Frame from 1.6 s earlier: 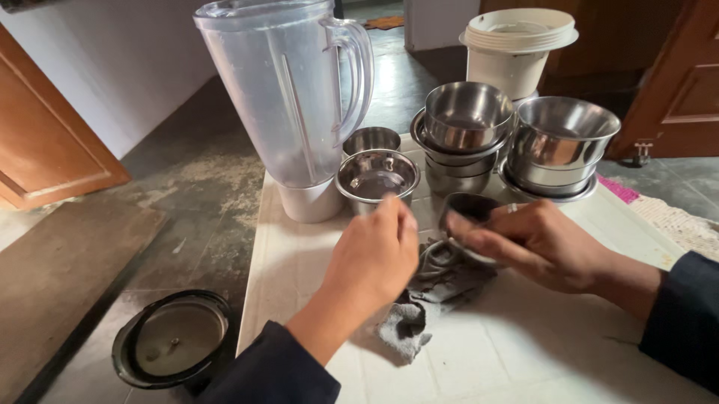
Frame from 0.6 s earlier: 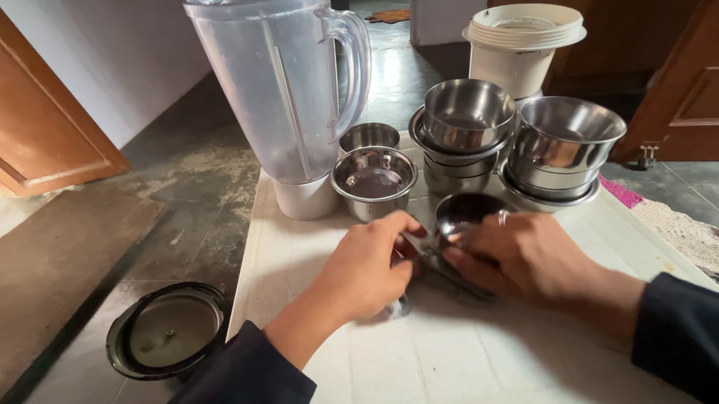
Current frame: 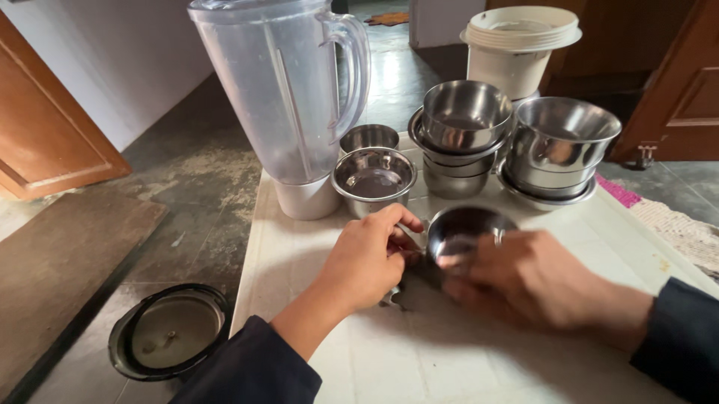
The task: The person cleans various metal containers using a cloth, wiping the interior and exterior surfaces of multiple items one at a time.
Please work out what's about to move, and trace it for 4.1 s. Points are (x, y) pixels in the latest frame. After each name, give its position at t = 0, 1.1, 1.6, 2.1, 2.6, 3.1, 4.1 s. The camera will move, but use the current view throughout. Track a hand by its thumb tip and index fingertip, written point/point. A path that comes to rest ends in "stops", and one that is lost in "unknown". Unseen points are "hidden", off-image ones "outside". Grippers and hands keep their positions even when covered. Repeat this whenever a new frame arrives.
small steel bowl: (470, 239) (466, 252) (465, 238) (459, 236) (465, 214) (456, 229) (461, 231)
gray cloth: (407, 275) (420, 201) (438, 192) (430, 206) (410, 212) (402, 208) (427, 187)
left hand: (404, 252)/(416, 227) (416, 188)/(407, 171) (431, 202)/(436, 186) (434, 197)/(441, 181) (438, 214)/(432, 165) (420, 204)/(418, 181) (457, 248)/(472, 202)
right hand: (458, 289)/(464, 284) (490, 248)/(468, 269) (474, 286)/(472, 269) (481, 280)/(458, 242) (478, 280)/(447, 251) (460, 297)/(455, 173) (451, 292)/(445, 183)

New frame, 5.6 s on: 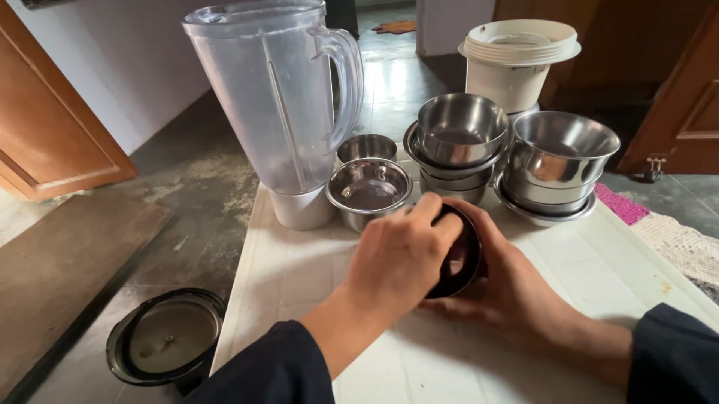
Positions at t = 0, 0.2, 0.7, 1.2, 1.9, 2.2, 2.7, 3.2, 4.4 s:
gray cloth: hidden hidden hidden (438, 262) (421, 283) (414, 276) (417, 275) (423, 262) (420, 266)
left hand: (445, 241)/(450, 236) (427, 231)/(424, 231) (443, 252)/(451, 250) (423, 261)/(430, 262) (417, 238)/(424, 226) (412, 239)/(416, 236) (414, 242)/(420, 234) (423, 241)/(427, 225) (424, 239)/(421, 221)
right hand: (430, 309)/(442, 201) (439, 308)/(443, 204) (437, 316)/(439, 199) (443, 313)/(441, 203) (439, 308)/(445, 191) (433, 307)/(446, 191) (434, 312)/(453, 197) (438, 307)/(461, 194) (434, 305)/(460, 197)

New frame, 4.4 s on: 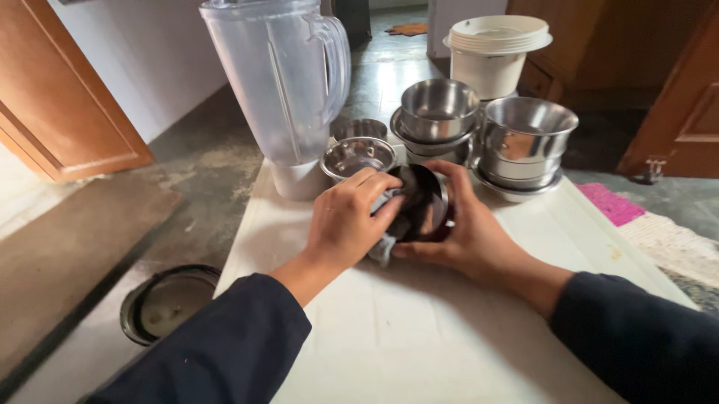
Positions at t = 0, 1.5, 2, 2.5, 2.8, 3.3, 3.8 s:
small steel bowl: (420, 204) (415, 203) (410, 208) (425, 195) (431, 191) (446, 184) (438, 192)
gray cloth: (391, 222) (422, 222) (413, 216) (363, 162) (387, 182) (402, 221) (403, 226)
left hand: (395, 199)/(393, 183) (394, 225)/(403, 214) (432, 237)/(431, 211) (381, 153)/(370, 144) (381, 180)/(384, 132) (415, 206)/(409, 180) (412, 191)/(401, 203)
right hand: (400, 254)/(429, 164) (404, 259)/(413, 161) (410, 266)/(403, 162) (416, 238)/(429, 154) (407, 239)/(425, 158) (435, 224)/(442, 156) (418, 232)/(421, 168)

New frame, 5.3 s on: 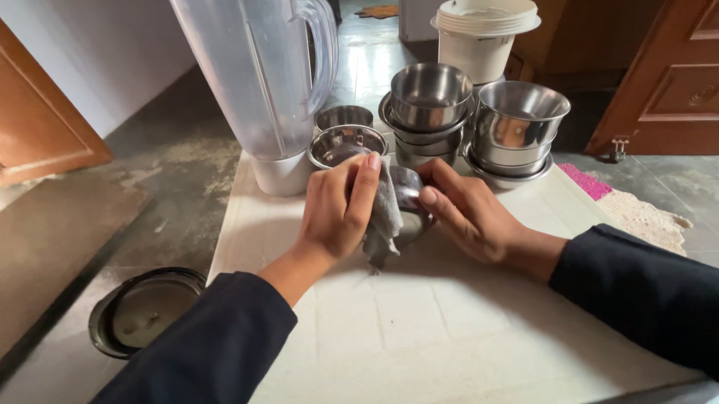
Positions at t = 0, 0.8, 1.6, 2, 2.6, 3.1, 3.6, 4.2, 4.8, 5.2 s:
small steel bowl: (404, 202) (426, 212) (421, 205) (427, 205) (422, 197) (424, 196) (423, 198) (417, 194) (399, 199) (400, 183)
gray cloth: (382, 215) (397, 199) (379, 212) (383, 214) (386, 217) (393, 226) (392, 204) (374, 222) (420, 174) (419, 176)
left hand: (373, 157)/(377, 182) (410, 165)/(396, 140) (392, 193)/(408, 177) (399, 196)/(400, 189) (383, 170)/(393, 183) (393, 167)/(404, 143) (409, 170)/(397, 153) (379, 162)/(380, 166) (329, 141)/(384, 152) (375, 173)/(408, 183)
right hand: (427, 191)/(415, 186) (435, 209)/(418, 181) (423, 251)/(408, 191) (426, 251)/(408, 182) (421, 241)/(416, 184) (422, 239)/(415, 188) (420, 245)/(409, 178) (419, 243)/(405, 192) (426, 252)/(393, 228) (417, 246)/(397, 223)

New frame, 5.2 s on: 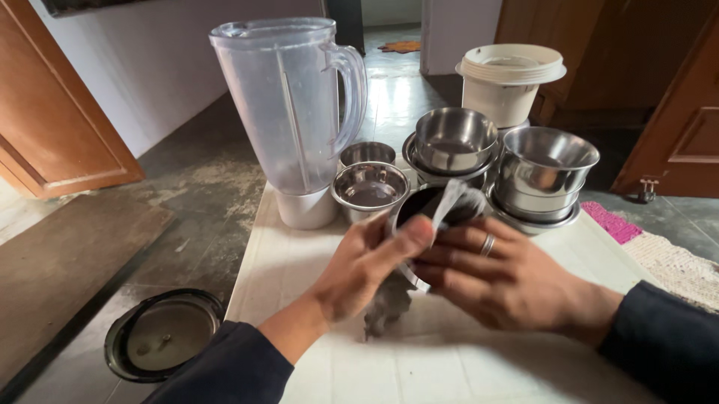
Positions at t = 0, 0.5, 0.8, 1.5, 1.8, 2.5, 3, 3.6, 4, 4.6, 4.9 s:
small steel bowl: (427, 230) (438, 257) (455, 239) (422, 241) (408, 239) (408, 241) (408, 231) (401, 239) (428, 214) (411, 217) (411, 227)
gray cloth: (447, 224) (440, 241) (395, 279) (411, 303) (422, 220) (432, 210) (432, 232) (435, 215) (485, 211) (454, 229) (422, 195)
left hand: (406, 225)/(434, 229) (392, 231)/(406, 229) (394, 209)/(407, 207) (375, 199)/(386, 237) (369, 200)/(386, 234) (370, 202)/(385, 237) (366, 198)/(379, 243) (362, 204)/(373, 249) (441, 247)/(421, 240) (446, 258)/(421, 257) (415, 222)/(396, 233)
right hand: (443, 292)/(423, 269) (448, 319)/(445, 213) (467, 273)/(457, 209) (467, 264)/(460, 219) (437, 274)/(420, 240) (420, 237)/(434, 230) (401, 280)/(418, 269) (414, 255)/(430, 244) (507, 145)/(516, 146) (491, 191)/(487, 167) (452, 254)/(445, 206)

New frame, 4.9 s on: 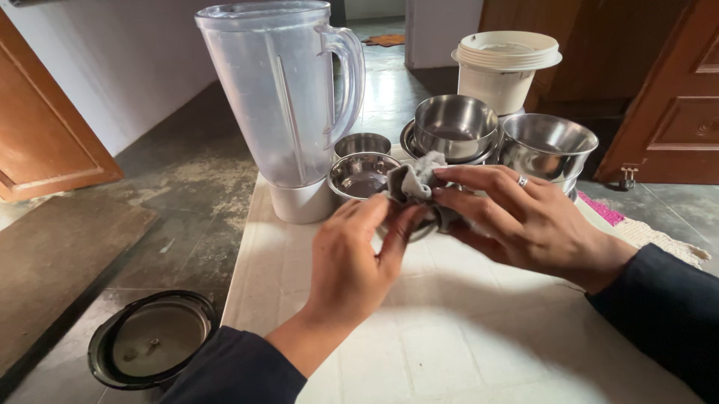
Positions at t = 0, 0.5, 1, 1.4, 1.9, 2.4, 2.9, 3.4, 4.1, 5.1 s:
small steel bowl: (411, 215) (446, 229) (459, 224) (449, 234) (453, 249) (447, 248) (460, 238) (450, 238) (442, 242) (474, 224)
gray cloth: (420, 183) (449, 234) (446, 205) (447, 218) (456, 244) (450, 248) (454, 252) (459, 253) (453, 244) (465, 215)
left hand: (415, 211)/(396, 223) (464, 290)/(440, 275) (462, 257)/(430, 245) (446, 257)/(438, 229) (497, 318)/(447, 235) (474, 302)/(450, 256) (441, 249)/(431, 226) (482, 332)/(436, 289) (483, 306)/(429, 272) (449, 235)/(458, 216)
right hand: (451, 243)/(446, 194) (460, 256)/(446, 234) (493, 185)/(431, 188) (477, 202)/(444, 218) (477, 196)/(425, 216) (472, 203)/(428, 204) (475, 197)/(434, 199) (474, 190)/(433, 220) (467, 191)/(431, 216) (502, 176)/(461, 195)

